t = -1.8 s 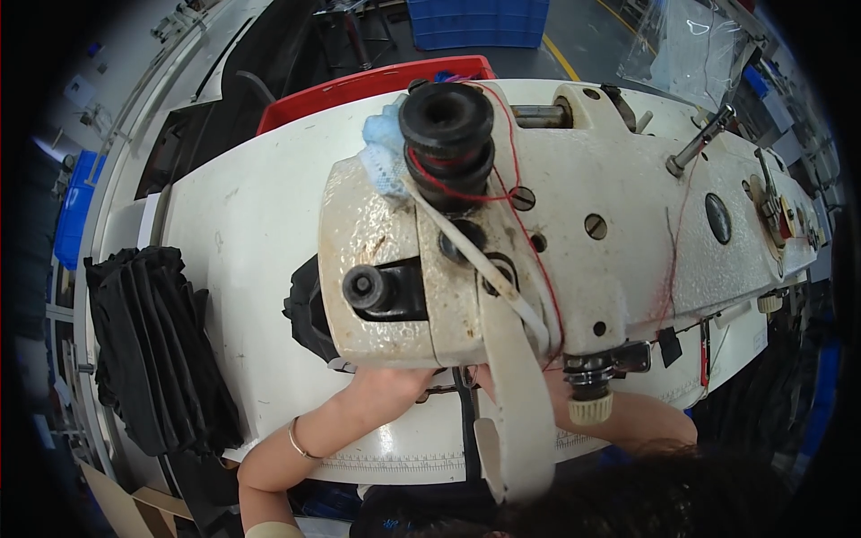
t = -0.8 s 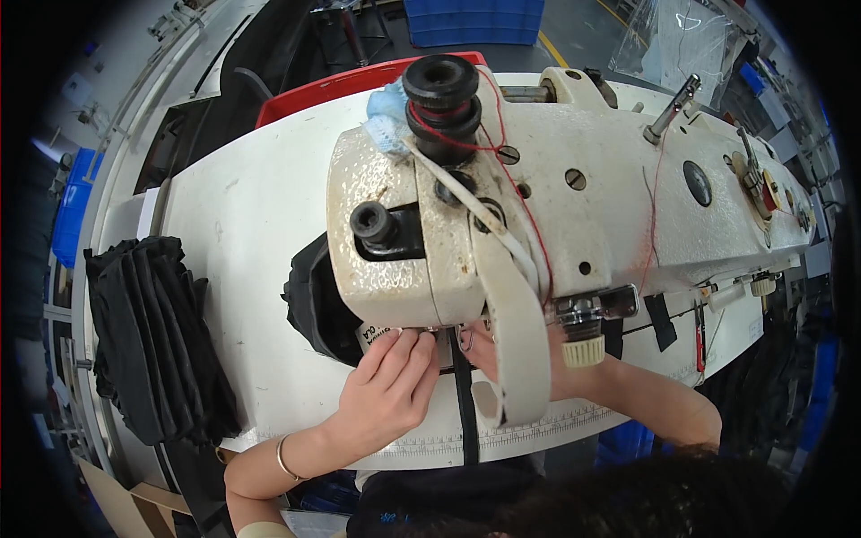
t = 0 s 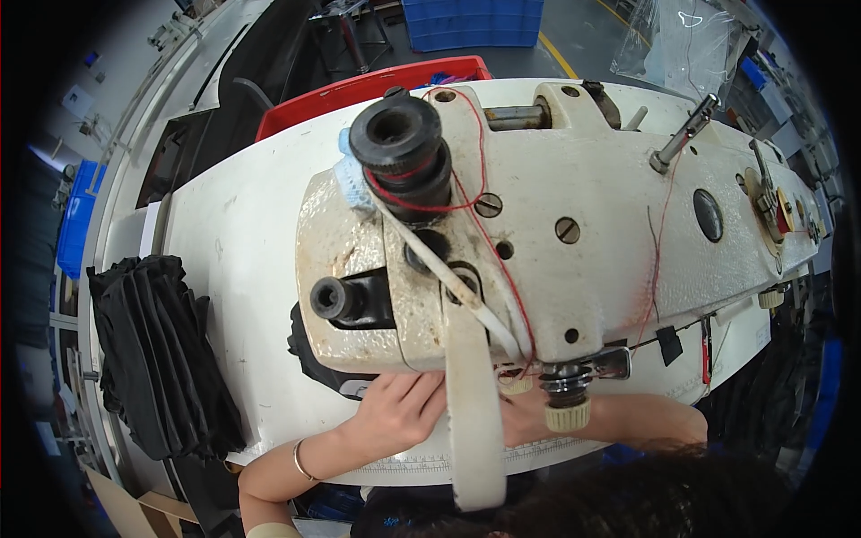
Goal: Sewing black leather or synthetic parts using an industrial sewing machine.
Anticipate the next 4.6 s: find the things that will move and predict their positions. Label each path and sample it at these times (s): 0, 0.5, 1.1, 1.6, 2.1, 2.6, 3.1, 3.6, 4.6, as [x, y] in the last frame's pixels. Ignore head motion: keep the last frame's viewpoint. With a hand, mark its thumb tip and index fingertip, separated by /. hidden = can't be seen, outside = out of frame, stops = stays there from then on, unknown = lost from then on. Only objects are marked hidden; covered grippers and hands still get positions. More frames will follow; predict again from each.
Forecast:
black fabric pouch with white label: [312, 360] [312, 366] [322, 348] [379, 386] [385, 395] [377, 367] [402, 394] [404, 397] [395, 392]
long black tape strip: hidden hidden [461, 421] [464, 416] [468, 407] [469, 398] [467, 413] [467, 410] [465, 391]
left hand: [425, 401]/[444, 379] [433, 398]/[446, 378] [422, 345]/[432, 333] [419, 487]/[420, 480] [382, 476]/[404, 457] [369, 437]/[378, 420] [434, 484]/[452, 468] [441, 484]/[457, 465] [439, 448]/[453, 424]
right hand: [485, 412]/[469, 393] [489, 410]/[476, 393] [481, 363]/[468, 355] [477, 474]/[454, 465] [498, 495]/[479, 475] [503, 494]/[490, 473] [491, 501]/[482, 481] [492, 504]/[480, 481] [486, 478]/[478, 447]

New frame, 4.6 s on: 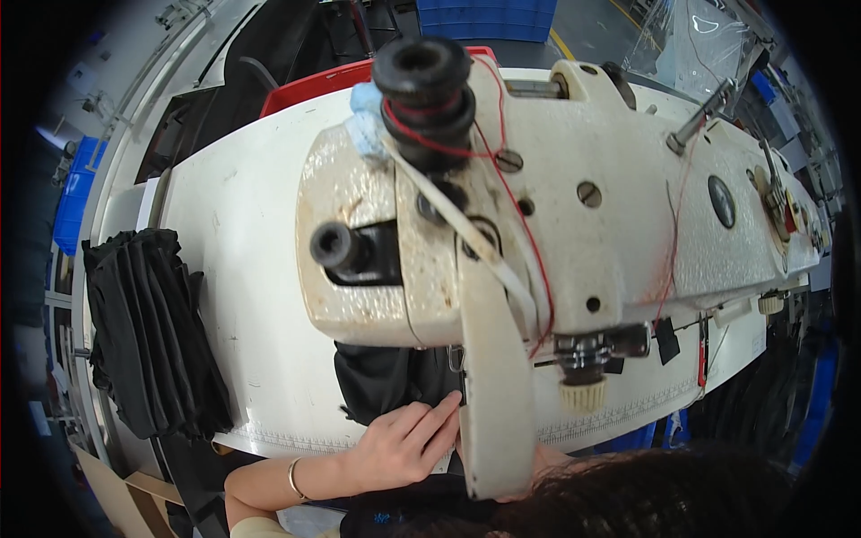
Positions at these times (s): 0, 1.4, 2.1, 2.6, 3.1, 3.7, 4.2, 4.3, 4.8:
black fabric pouch with white label: [390, 377] hidden [333, 243] [378, 346] [380, 386] [419, 481] [426, 519] stops
left hand: [431, 436]/[448, 412] [415, 373]/[437, 350] [412, 350]/[433, 328] [405, 440]/[421, 413] [396, 279]/[393, 257] [371, 456]/[379, 439] [403, 507]/[417, 496] [404, 504]/[416, 494] [409, 509]/[420, 502]
right hand: [478, 469]/[471, 437] [490, 392]/[488, 384] [466, 363]/[460, 347] [472, 458]/[439, 442] [449, 464]/[456, 449] [449, 455]/[435, 432] [450, 509]/[440, 491] [448, 510]/[439, 496] [448, 523]/[443, 511]

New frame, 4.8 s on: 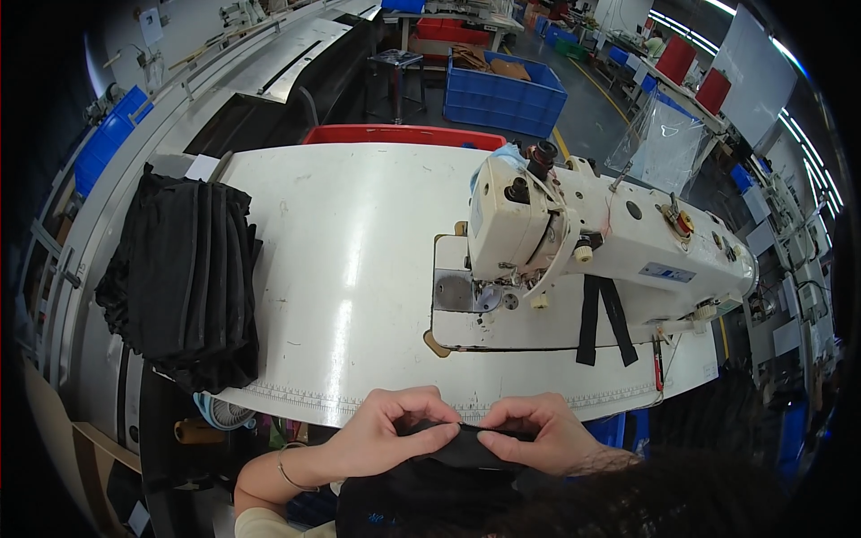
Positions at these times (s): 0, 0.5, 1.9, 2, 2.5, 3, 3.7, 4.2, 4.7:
black fabric pouch with white label: [464, 451] [446, 437] [434, 448] [434, 449] [406, 418] [375, 344] [358, 358] [358, 377] [338, 369]
long black tape strip: hidden hidden hidden hidden hidden [462, 401] [479, 413] [457, 408] [440, 386]
left hand: [452, 432]/[459, 429] [434, 419]/[430, 408] [430, 416]/[443, 406] [430, 417]/[442, 409] [399, 360]/[393, 347] [346, 416]/[346, 397] [404, 323]/[432, 293] [445, 354]/[452, 304] [408, 348]/[424, 337]
right hand: [485, 444]/[478, 438] [476, 440]/[470, 432] [473, 419]/[462, 404] [472, 419]/[462, 408] [438, 431]/[442, 426] [442, 327]/[429, 320] [443, 332]/[436, 324] [448, 333]/[443, 332] [471, 397]/[450, 376]

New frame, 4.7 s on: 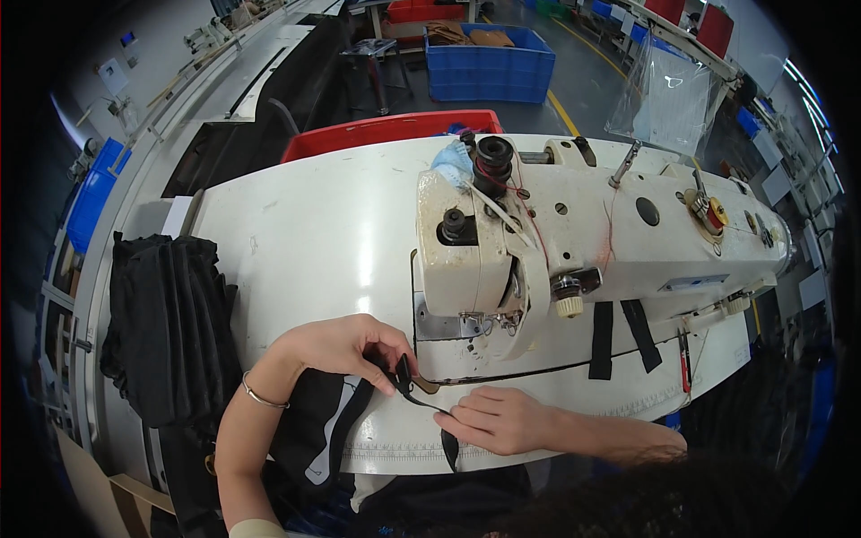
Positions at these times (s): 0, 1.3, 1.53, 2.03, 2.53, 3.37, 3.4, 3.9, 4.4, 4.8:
black fabric pouch with white label: [323, 417] [376, 341] [367, 341] [349, 336] [341, 324] [354, 337] [356, 336] [330, 345] stops
long black tape strip: [437, 417] [463, 380] [466, 392] [468, 424] [468, 424] [469, 422] [470, 420] [462, 428] hidden hidden
left hand: [394, 386]/[412, 370] [402, 435]/[420, 413] [319, 387]/[338, 373] [293, 338]/[321, 342] [287, 299]/[302, 296] [435, 359]/[444, 327] [437, 360]/[447, 324] [421, 372]/[441, 350] [421, 395]/[442, 358] [433, 384]/[442, 366]
right hand: [470, 429]/[442, 414] [483, 470]/[460, 450] [469, 493]/[451, 479] [402, 348]/[401, 331] [418, 357]/[410, 341] [478, 445]/[459, 401] [478, 432]/[462, 388] [488, 396]/[479, 388] [488, 393]/[489, 387] [490, 393]/[486, 385]

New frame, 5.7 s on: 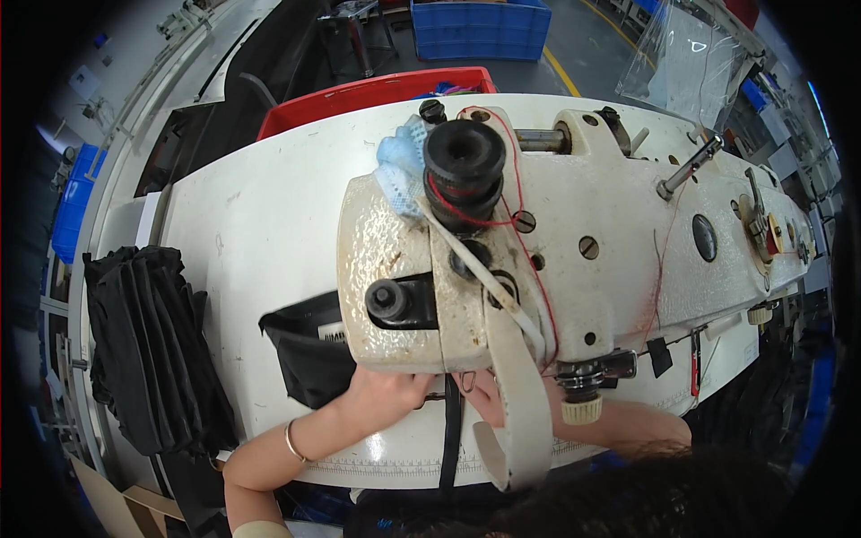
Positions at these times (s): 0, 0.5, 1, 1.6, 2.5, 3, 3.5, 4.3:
black fabric pouch with white label: [312, 350] [306, 330] [323, 331] [325, 332] [309, 332] [320, 377] [324, 335] [391, 397]
long black tape strip: [452, 430] [447, 427] [449, 423] [445, 420] [448, 433] [447, 440] [443, 416] [459, 414]
left hand: [417, 371]/[435, 349] [416, 366]/[434, 350] [423, 372]/[434, 352] [420, 366]/[435, 343] [406, 374]/[429, 361] [426, 400]/[443, 379] [425, 379]/[434, 357] [417, 480]/[437, 478]
right hand: [477, 399]/[462, 386] [474, 384]/[452, 365] [484, 384]/[457, 364] [494, 377]/[471, 352] [485, 411]/[477, 401] [486, 419]/[471, 400] [479, 396]/[460, 381] [488, 477]/[475, 466]

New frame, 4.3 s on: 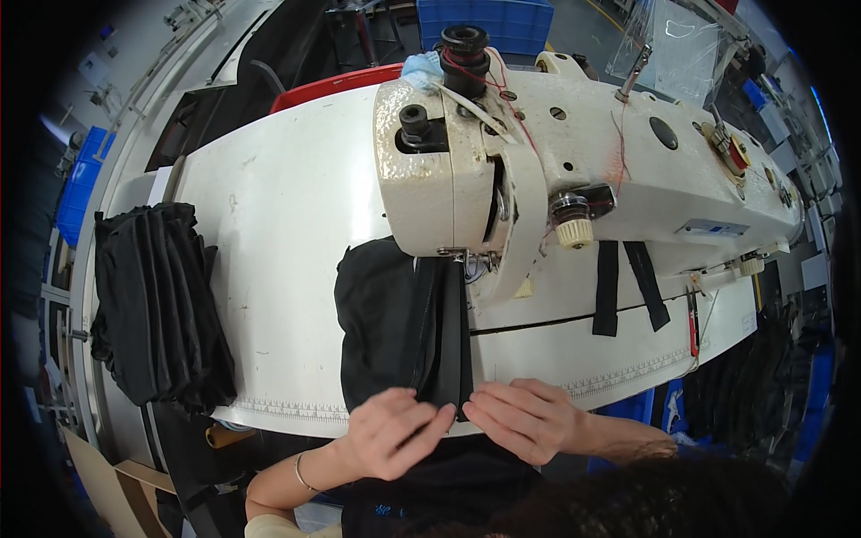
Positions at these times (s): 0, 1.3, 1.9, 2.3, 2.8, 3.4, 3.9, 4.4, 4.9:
black fabric pouch with white label: [400, 330] [400, 339] [400, 342] [364, 325] [336, 298] hidden hidden hidden [349, 251]
left hand: [422, 420]/[442, 416] [449, 422]/[462, 400] [447, 427]/[462, 402] [436, 361]/[454, 334] [422, 323]/[437, 307] [438, 348]/[439, 322] [413, 351]/[435, 325] [416, 355]/[438, 333] [431, 340]/[456, 312]
right hand: [493, 420]/[481, 404] [502, 433]/[490, 410] [506, 436]/[491, 414] [492, 385]/[480, 363] [492, 357]/[494, 349] [498, 348]/[505, 344] [493, 354]/[503, 350] [499, 352]/[508, 349] [512, 289]/[508, 300]

